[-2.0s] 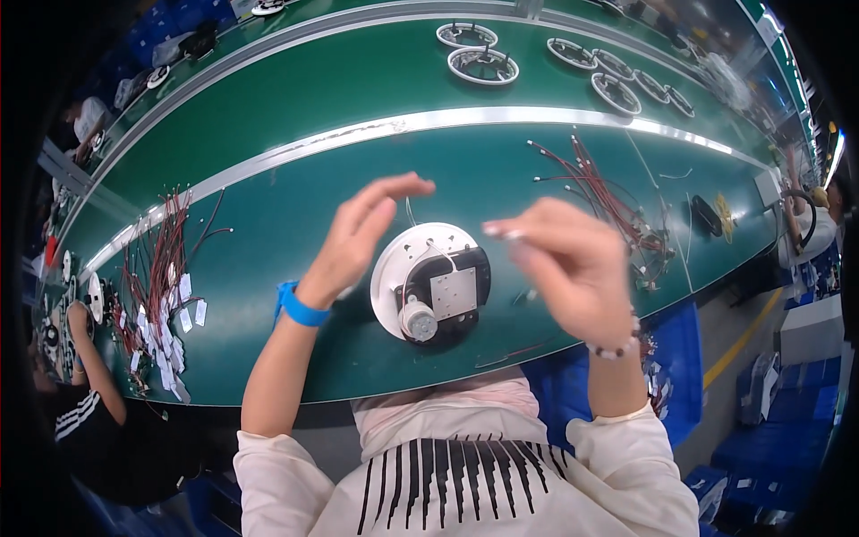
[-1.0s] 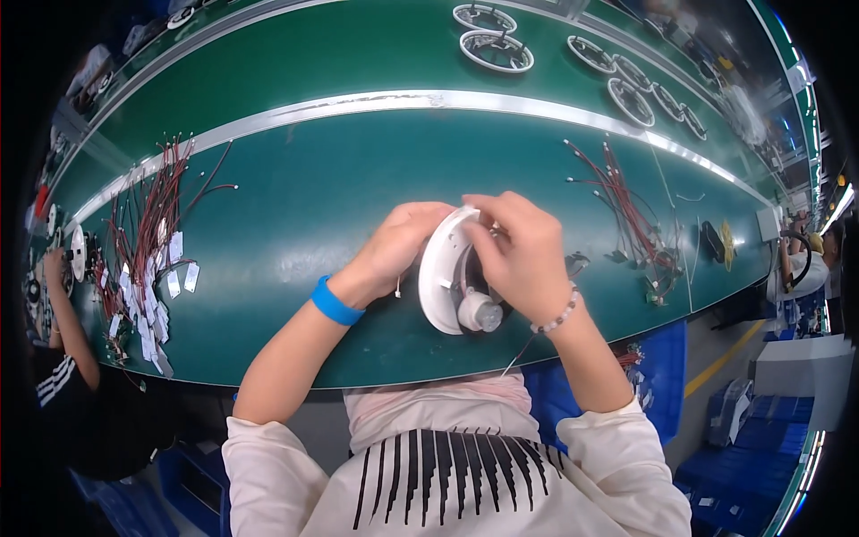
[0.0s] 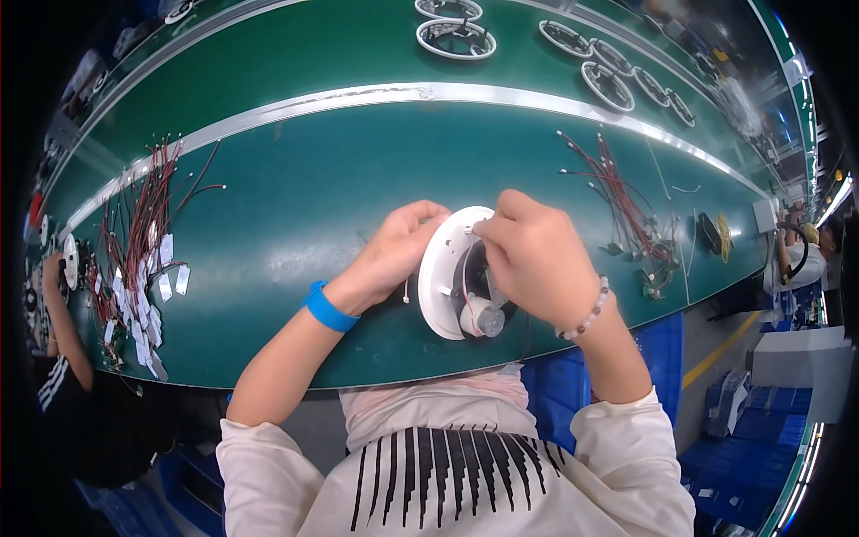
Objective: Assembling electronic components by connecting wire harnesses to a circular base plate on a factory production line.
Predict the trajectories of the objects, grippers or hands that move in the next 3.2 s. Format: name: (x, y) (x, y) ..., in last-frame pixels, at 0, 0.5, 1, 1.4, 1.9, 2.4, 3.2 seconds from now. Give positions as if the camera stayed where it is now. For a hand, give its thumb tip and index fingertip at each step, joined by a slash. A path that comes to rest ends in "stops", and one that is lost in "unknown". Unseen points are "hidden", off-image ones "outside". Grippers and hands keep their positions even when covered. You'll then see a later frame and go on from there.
white circular base plate with motor: (460, 274) (460, 272) (473, 279) (466, 279) (478, 281) (473, 278) (225, 190)
red and black wire harness: (526, 329) (526, 322) (530, 326) (530, 331) (477, 242) (388, 224) hidden
left hand: (450, 212)/(460, 221) (453, 217)/(459, 221) (453, 223)/(458, 227) (457, 221)/(466, 226) (388, 193)/(396, 193) (288, 150)/(293, 129) (252, 207)/(244, 197)
right hand: (497, 239)/(488, 234) (495, 230)/(494, 231) (490, 228)/(489, 229) (496, 235)/(491, 232) (484, 219)/(477, 226) (480, 219)/(469, 225) (489, 201)/(476, 210)

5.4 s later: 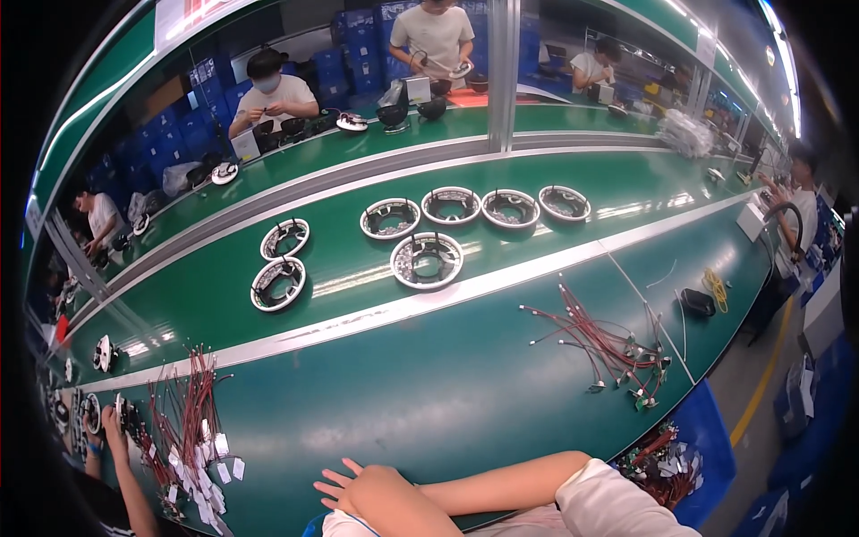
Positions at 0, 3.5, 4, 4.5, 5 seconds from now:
right hand: (341, 505)/(318, 486) (336, 517)/(325, 514) (344, 529)/(335, 525) (379, 511)/(352, 494) (375, 513)/(353, 495)

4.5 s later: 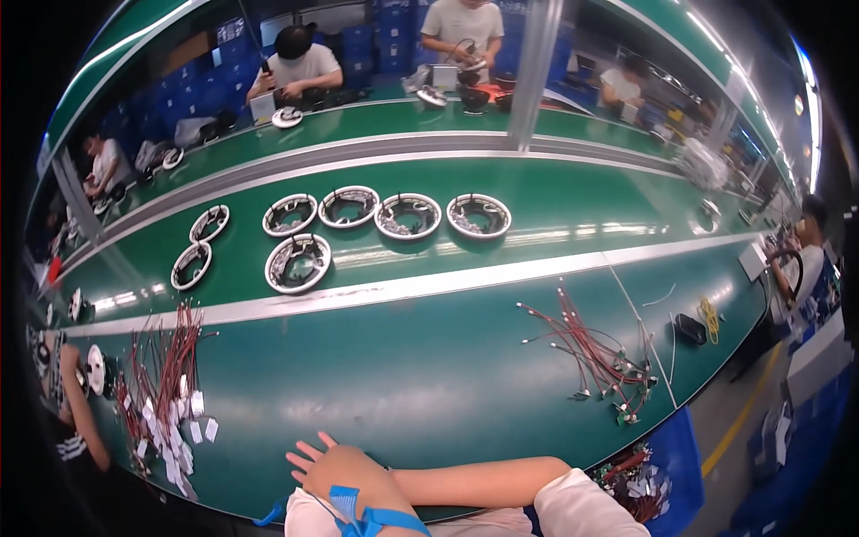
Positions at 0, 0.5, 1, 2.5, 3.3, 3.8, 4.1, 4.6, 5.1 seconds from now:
right hand: (318, 497)/(295, 476) (313, 498)/(296, 477) (307, 505)/(279, 474) (301, 502)/(277, 478) (295, 504)/(272, 477) (289, 502)/(268, 477) (308, 492)/(280, 469) (305, 499)/(276, 474) (309, 445)/(286, 451)

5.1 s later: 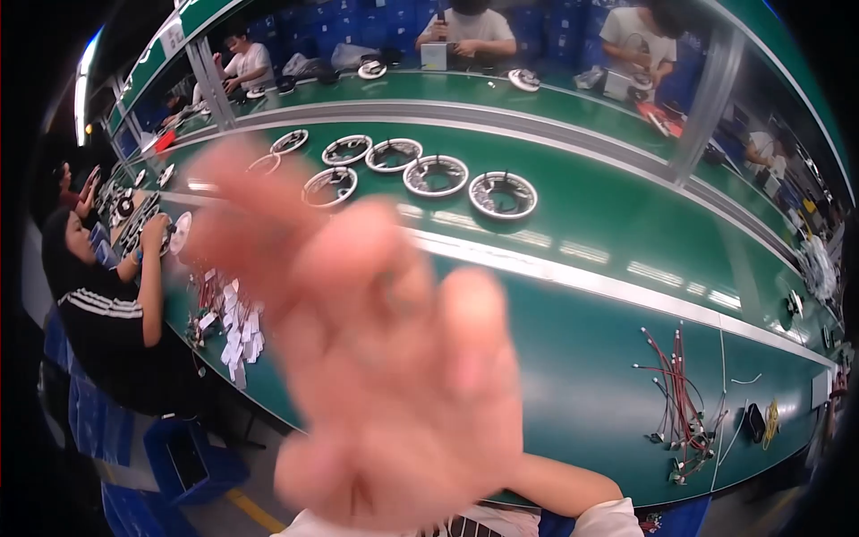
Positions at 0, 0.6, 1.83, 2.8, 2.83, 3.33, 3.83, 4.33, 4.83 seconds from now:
left hand: (386, 478)/(203, 183) (544, 404)/(388, 153) (512, 380)/(519, 345) (515, 385)/(528, 364) (515, 385)/(528, 365) (520, 384)/(534, 371) (492, 330)/(476, 363) (495, 332)/(481, 365) unknown
right hand: (431, 386)/(406, 385) (350, 429)/(330, 418) (519, 382)/(517, 380) (523, 387)/(528, 386) (523, 388)/(528, 386) (527, 384)/(535, 383) (558, 362)/(558, 382) (557, 371)/(554, 376) (585, 372)/(583, 384)

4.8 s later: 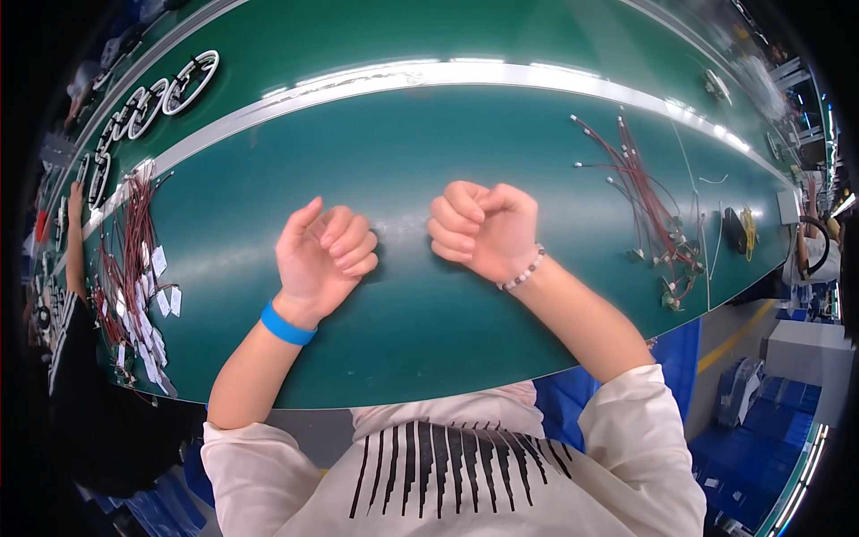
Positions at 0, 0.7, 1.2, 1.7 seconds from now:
right hand: (484, 198)/(490, 216) (488, 197)/(493, 214) (507, 143)/(457, 199) (520, 140)/(403, 166)

